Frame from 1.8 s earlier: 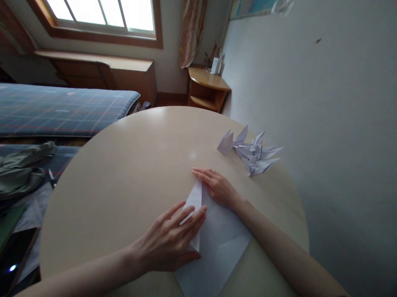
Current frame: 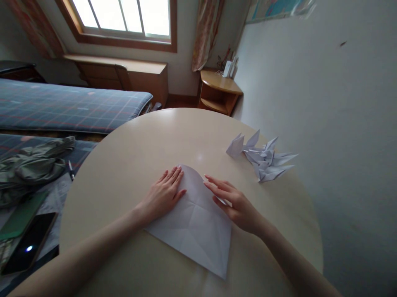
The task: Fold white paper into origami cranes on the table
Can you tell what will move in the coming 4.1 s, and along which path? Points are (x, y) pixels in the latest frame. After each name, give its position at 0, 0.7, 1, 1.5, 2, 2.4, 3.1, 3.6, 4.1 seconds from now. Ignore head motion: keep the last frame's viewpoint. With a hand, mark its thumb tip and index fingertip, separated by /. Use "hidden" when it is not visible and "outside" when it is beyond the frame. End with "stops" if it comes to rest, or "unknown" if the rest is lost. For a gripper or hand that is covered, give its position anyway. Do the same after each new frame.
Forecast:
left hand: (186, 190)/(184, 172) (185, 189)/(182, 169) (185, 189)/(182, 168) (185, 189)/(181, 167) (185, 188)/(179, 167) (184, 188)/(177, 167) (189, 198)/(190, 180) (189, 192)/(186, 172) (189, 189)/(187, 171)
right hand: (215, 197)/(201, 183) (203, 226)/(194, 193) (206, 209)/(195, 190) (204, 212)/(195, 191) (204, 213)/(194, 194) stops

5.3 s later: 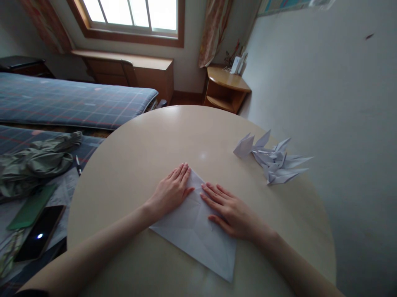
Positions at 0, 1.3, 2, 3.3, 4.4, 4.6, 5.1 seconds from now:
left hand: (194, 187)/(191, 170) (195, 188)/(190, 169) (195, 189)/(190, 169) (193, 187)/(190, 168) (193, 196)/(206, 183) stops

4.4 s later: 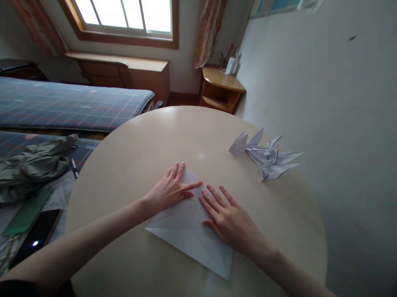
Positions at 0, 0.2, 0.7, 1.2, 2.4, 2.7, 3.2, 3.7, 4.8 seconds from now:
white creased square sheet of paper: (192, 219) (192, 220) (191, 220) (190, 217) (194, 214) (196, 210) (198, 198) (201, 183) (203, 177)
left hand: (190, 194)/(203, 181) (189, 195)/(203, 182) (191, 197)/(202, 181) (184, 183)/(188, 168) (179, 186)/(191, 180) (170, 177)/(182, 170) (168, 228)/(181, 172) (180, 192)/(181, 163) (177, 176)/(159, 149)
right hand: (201, 221)/(198, 198) (201, 222)/(198, 199) (201, 222)/(198, 199) (202, 228)/(198, 198) (231, 201)/(211, 196) (237, 215)/(213, 200) (227, 210)/(217, 192) (228, 219)/(228, 172) (215, 214)/(203, 202)

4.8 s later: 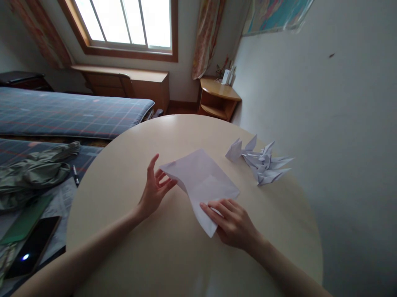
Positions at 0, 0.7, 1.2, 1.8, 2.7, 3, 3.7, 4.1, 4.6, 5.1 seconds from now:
white creased square sheet of paper: (201, 181) (203, 180) (200, 183) (203, 189) (207, 212) (210, 227) (180, 239) (175, 242) (176, 245) (168, 245)
left hand: (176, 181)/(159, 155) (186, 192)/(186, 171) (196, 218)/(195, 180) (194, 204)/(196, 196) (179, 193)/(191, 185) (188, 190)/(194, 194) (192, 190)/(188, 189) (191, 194)/(188, 196) (193, 195)/(192, 195) (195, 199)/(192, 195)
right hand: (213, 217)/(201, 206) (199, 209)/(201, 214) (200, 213)/(194, 216) (226, 229)/(204, 201) (230, 190)/(219, 199) (223, 172)/(206, 181) (209, 189)/(197, 194) (201, 203)/(204, 206) (200, 202)/(202, 203) (201, 211)/(209, 220)

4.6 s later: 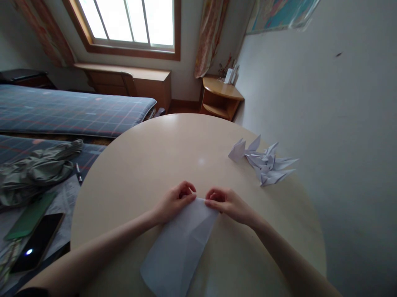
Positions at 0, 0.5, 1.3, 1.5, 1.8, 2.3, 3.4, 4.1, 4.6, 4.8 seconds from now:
white creased square sheet of paper: (179, 244) (171, 244) (192, 187) (188, 183) (185, 180) (194, 178) (199, 186) (205, 182) (202, 179) (203, 179)
left hand: (197, 195)/(195, 195) (198, 199)/(195, 194) (162, 166)/(185, 168) (170, 171)/(182, 176) (171, 167)/(181, 173) (179, 184)/(181, 176) unknown
right hand: (203, 202)/(205, 203) (204, 211)/(212, 220) (220, 183)/(218, 184) (221, 190)/(212, 173) (226, 181)/(209, 190) (220, 192)/(215, 176) (210, 207)/(230, 164) (219, 194)/(224, 184) (222, 195)/(226, 185) (222, 196)/(223, 187)

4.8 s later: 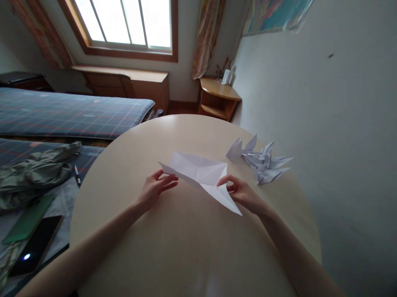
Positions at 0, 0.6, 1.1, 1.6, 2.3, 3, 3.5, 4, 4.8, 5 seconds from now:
white creased square sheet of paper: (200, 178) (199, 172) (199, 184) (198, 183) (201, 178) (201, 216) (199, 215) (199, 197) (199, 197) (202, 199)
left hand: (174, 176)/(175, 171) (179, 185)/(179, 183) (187, 194)/(188, 195) (194, 194)/(178, 167) (194, 186)/(197, 181) (198, 194)/(197, 197) (191, 184)/(193, 182) (188, 191)/(190, 171) (194, 192)/(193, 175) (189, 192)/(199, 180)
right hand: (219, 195)/(220, 186) (224, 186)/(220, 184) (217, 194)/(215, 192) (205, 196)/(210, 187) (211, 184)/(215, 170) (215, 192)/(205, 187) (208, 194)/(210, 199) (212, 188)/(205, 182) (215, 184)/(207, 188) (215, 186)/(223, 203)

